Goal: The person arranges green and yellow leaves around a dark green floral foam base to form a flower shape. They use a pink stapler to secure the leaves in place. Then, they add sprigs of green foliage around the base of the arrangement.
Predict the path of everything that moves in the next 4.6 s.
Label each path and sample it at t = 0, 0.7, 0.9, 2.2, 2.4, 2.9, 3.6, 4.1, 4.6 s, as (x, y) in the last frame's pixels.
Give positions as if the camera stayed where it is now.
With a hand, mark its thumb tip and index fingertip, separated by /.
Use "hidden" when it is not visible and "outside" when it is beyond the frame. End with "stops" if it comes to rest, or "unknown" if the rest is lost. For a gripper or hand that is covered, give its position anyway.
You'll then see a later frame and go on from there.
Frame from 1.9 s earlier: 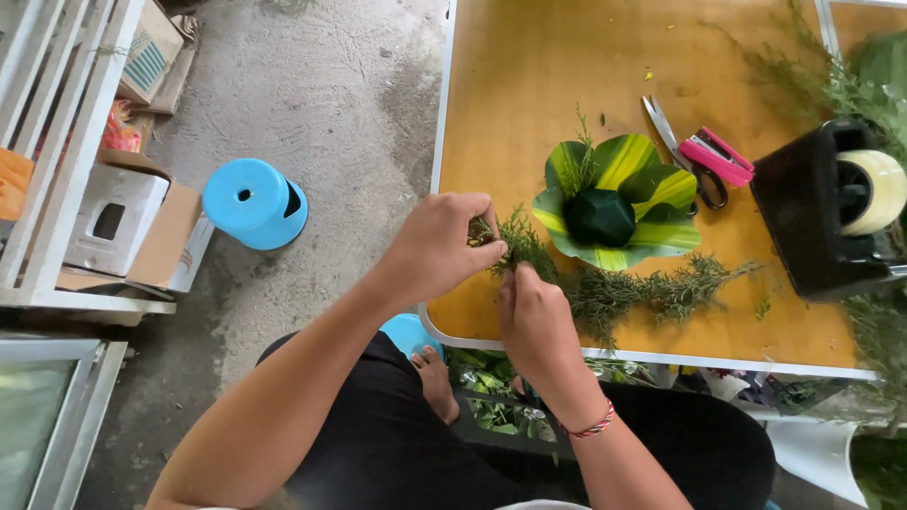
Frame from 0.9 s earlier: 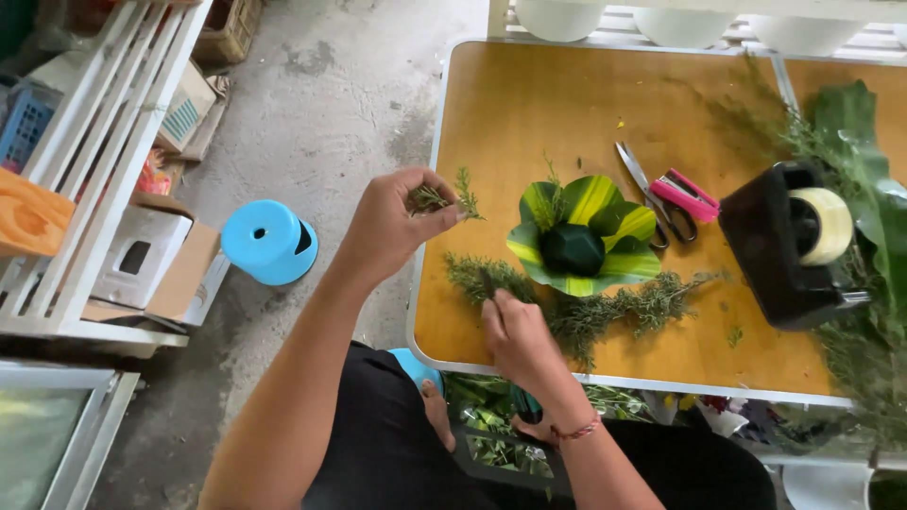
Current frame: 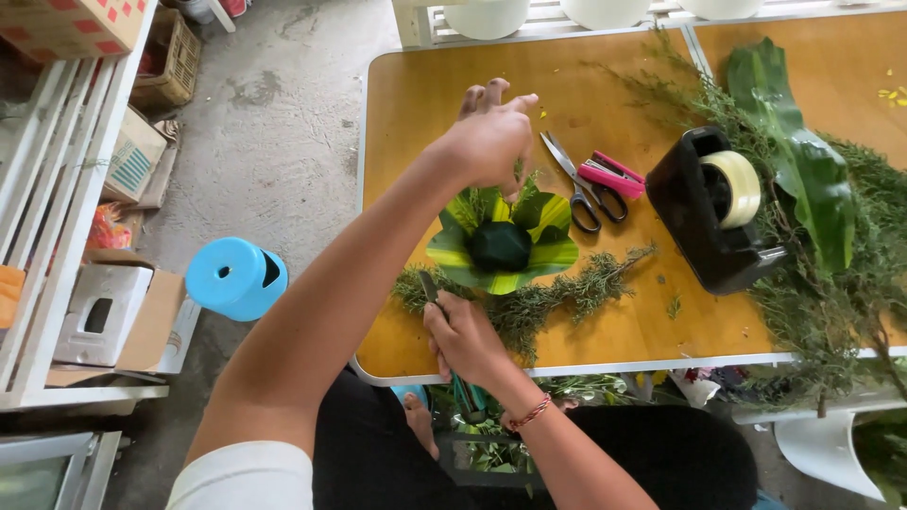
small conifer sprig: (522, 184) (517, 186) (517, 189) (507, 192) (510, 191) (511, 187) (511, 171) (491, 152) (505, 189)
left hand: (516, 207)/(518, 189) (511, 212)/(507, 188) (510, 213)/(516, 187) (490, 193)/(487, 191) (500, 206)/(490, 208) (508, 219)/(492, 206) (507, 187)/(501, 175) (500, 173)/(489, 138) (504, 204)/(496, 188)
right hand: (426, 306)/(435, 332) (424, 306)/(433, 334) (432, 306)/(430, 303) (420, 310)/(419, 351) (422, 312)/(423, 357) (439, 315)/(428, 307) (421, 308)/(420, 351) (418, 311)/(415, 348) (415, 312)/(411, 348)

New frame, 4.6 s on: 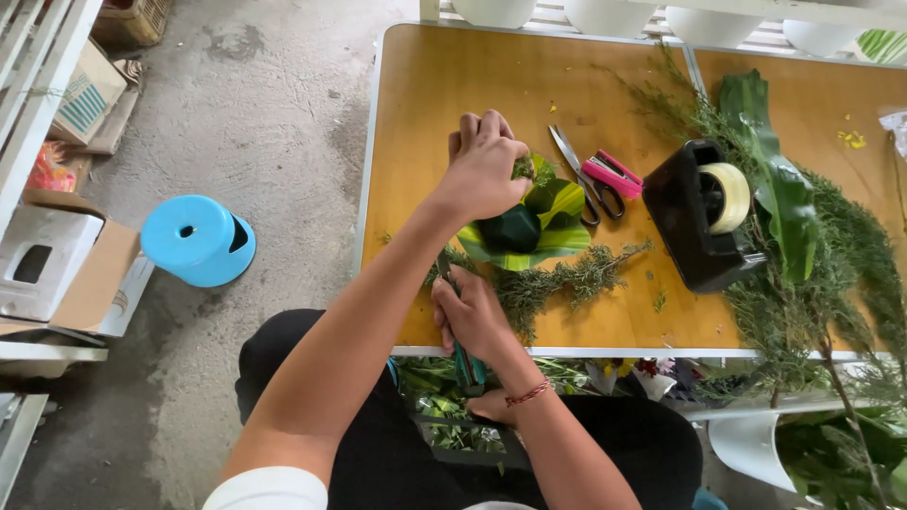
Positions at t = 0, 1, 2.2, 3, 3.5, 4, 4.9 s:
teal utility knife: (463, 357) (463, 357) (461, 358) (457, 358) (470, 300) (481, 303) (466, 297)
long conifer branch: (536, 286) (536, 286) (536, 286) (536, 286) (536, 286) (528, 284) (513, 286)
small conifer sprig: (531, 169) (527, 167) (528, 170) (515, 178) stops
left hand: (526, 184)/(519, 168) (515, 178)/(507, 181) (518, 185)/(517, 175) (442, 86)/(428, 60) (416, 255)/(411, 246) (428, 279)/(422, 269) (434, 276)/(426, 278)
right hand: (437, 278)/(429, 313) (436, 280)/(436, 312) (437, 283)/(427, 286) (427, 285)/(435, 311) (460, 310)/(461, 316) (456, 299)/(462, 288) (465, 315)/(473, 321)

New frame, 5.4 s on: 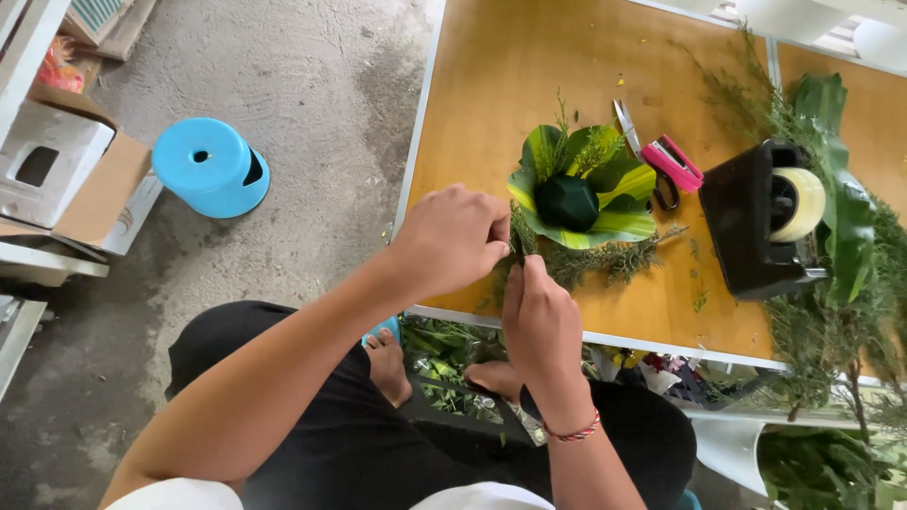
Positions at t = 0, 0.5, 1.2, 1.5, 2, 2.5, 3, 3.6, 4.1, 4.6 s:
teal utility knife: (519, 255) (519, 272) (537, 272) (518, 250) (510, 262) (525, 261) (526, 284) (514, 303) (520, 303) (521, 306)
long conifer branch: (567, 264) (553, 265) (532, 252) (557, 259) (557, 259) (577, 261) (567, 260) stops
small conifer sprig: hidden hidden hidden hidden hidden (529, 219) (503, 117) hidden hidden hidden
left hand: (499, 246)/(491, 251) (498, 240)/(492, 243) (485, 216)/(475, 227) (498, 236)/(495, 241) (499, 241)/(495, 243) (522, 240)/(524, 242) (517, 142)/(508, 145) (540, 168)/(538, 166) (541, 176)/(538, 179) (547, 172)/(537, 173)
right hand: (516, 279)/(520, 287) (514, 296)/(523, 308) (527, 295)/(528, 326) (517, 271)/(515, 289) (508, 284)/(513, 292) (523, 293)/(528, 299) (504, 371)/(522, 305) (508, 307)/(507, 312) (508, 306)/(506, 313) (507, 306)/(515, 322)

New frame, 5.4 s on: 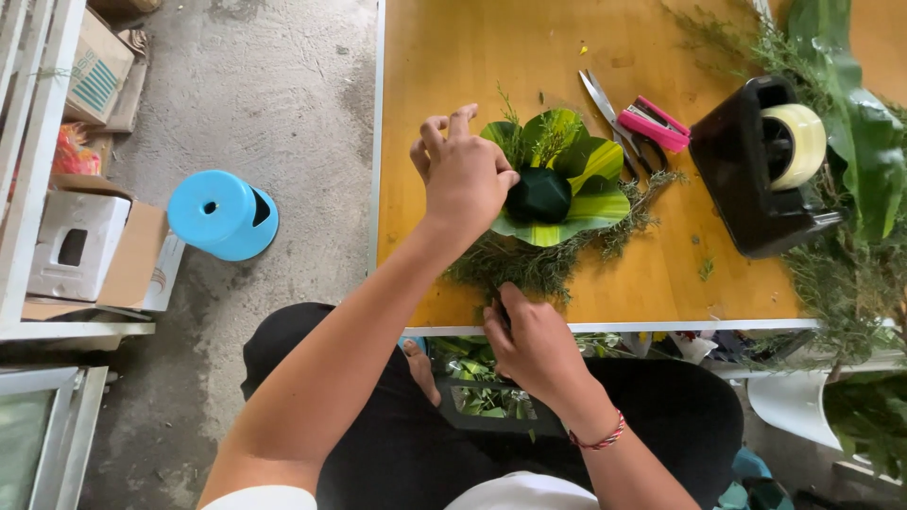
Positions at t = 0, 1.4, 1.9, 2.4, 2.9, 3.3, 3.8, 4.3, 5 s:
small conifer sprig: hidden (498, 120) (507, 127) (505, 132) (508, 139) (504, 146) (516, 153) (526, 157) (521, 163)
left hand: (511, 177)/(510, 182) (491, 136)/(483, 153) (507, 157)/(507, 150) (492, 150)/(487, 134) (494, 151)/(494, 148) (481, 163)/(486, 164) (486, 163)/(501, 162) (487, 171)/(505, 169) (491, 165)/(492, 173)

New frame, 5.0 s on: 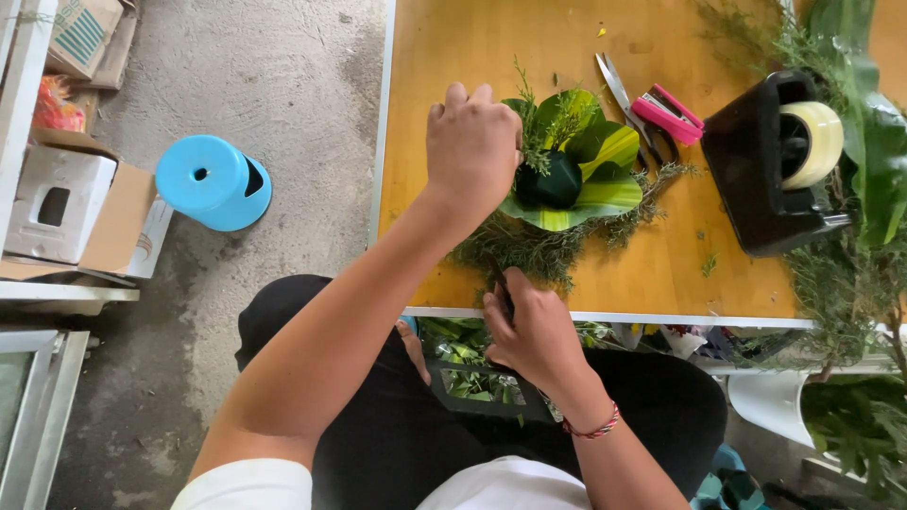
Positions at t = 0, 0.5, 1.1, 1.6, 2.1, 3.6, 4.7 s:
teal utility knife: (503, 297) (503, 299) (504, 298) (503, 298) (504, 297) (503, 299) (509, 266)
small conifer sprig: (534, 144) (526, 134) (532, 145) (514, 137) stops
left hand: (502, 145)/(502, 153) (510, 147)/(489, 137) (488, 152)/(494, 145) (486, 97)/(474, 111) (526, 106)/(486, 117) (480, 112)/(480, 111) (472, 235)/(468, 221)
right hand: (488, 299)/(501, 312) (487, 299)/(501, 314) (487, 303)/(504, 313) (486, 312)/(505, 314) (486, 300)/(505, 313) (488, 300)/(504, 311) (511, 281)/(517, 277)

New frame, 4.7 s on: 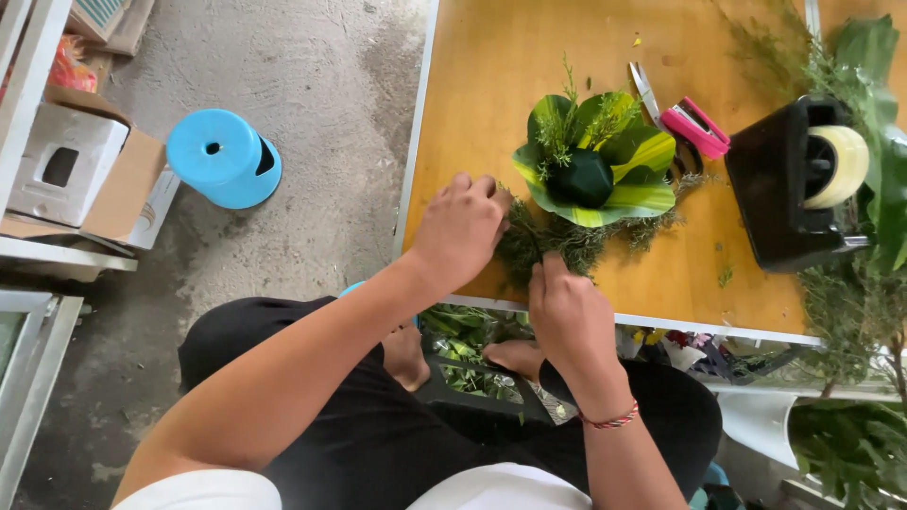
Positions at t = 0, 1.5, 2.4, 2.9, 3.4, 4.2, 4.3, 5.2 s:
small conifer sprig: hidden (496, 210) (521, 215) (556, 173) (668, 169) (704, 132) (678, 132) (648, 142)
left hand: (502, 226)/(499, 212) (520, 249)/(508, 250) (537, 212)/(524, 218) (577, 163)/(581, 176) (694, 195)/(701, 133) (649, 147)/(649, 112) (632, 114)/(627, 89) (604, 67)/(605, 53)
right hand: (539, 274)/(543, 272) (532, 276)/(537, 273) (533, 277)/(545, 247) (518, 256)/(521, 233) (645, 203)/(675, 182) (671, 146)/(681, 135) (654, 146)/(667, 137) (621, 153)/(637, 145)

